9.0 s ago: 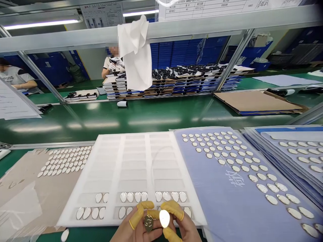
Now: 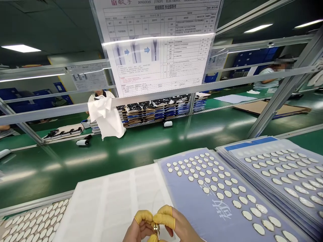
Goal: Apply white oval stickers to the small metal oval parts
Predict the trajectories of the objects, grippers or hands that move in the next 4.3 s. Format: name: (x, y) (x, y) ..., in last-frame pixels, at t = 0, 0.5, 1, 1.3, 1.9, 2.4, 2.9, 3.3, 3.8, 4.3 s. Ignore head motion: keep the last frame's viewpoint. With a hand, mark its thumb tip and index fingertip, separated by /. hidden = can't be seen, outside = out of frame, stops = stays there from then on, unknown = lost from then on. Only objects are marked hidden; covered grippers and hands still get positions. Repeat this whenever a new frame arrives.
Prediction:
gold and white oval metal part: hidden hidden (154, 235) (162, 237) hidden hidden hidden hidden hidden hidden
gold and white oval metal part: (157, 229) (164, 232) (165, 232) (171, 235) (168, 234) hidden hidden hidden hidden hidden
gold and white oval metal part: (170, 170) (170, 170) (170, 170) (170, 170) (170, 170) (170, 170) (172, 170) (171, 170) (169, 186) (164, 210)
gold and white oval metal part: (179, 173) (179, 173) (179, 173) (179, 173) (179, 173) (180, 173) (180, 173) (180, 175) (169, 185) (164, 212)
right hand: (154, 240)/(154, 231) outside/(162, 232) outside/(164, 236) (174, 231)/(171, 231) (171, 237)/(173, 241) (178, 179)/(178, 178) (178, 178)/(179, 176) (179, 178)/(179, 177) (172, 190)/(165, 190) (165, 214)/(167, 223)

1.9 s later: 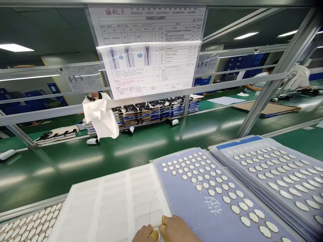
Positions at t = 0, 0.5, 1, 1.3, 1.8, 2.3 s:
gold and white oval metal part: (165, 169) (165, 169) (167, 169) (166, 170) (163, 184) (158, 207)
gold and white oval metal part: (174, 173) (175, 173) (176, 172) (176, 174) (165, 183) (160, 207)
right hand: (165, 234)/(167, 239) (172, 178)/(172, 177) (173, 177)/(174, 175) (174, 177)/(173, 176) (166, 188)/(160, 188) (159, 212)/(161, 220)

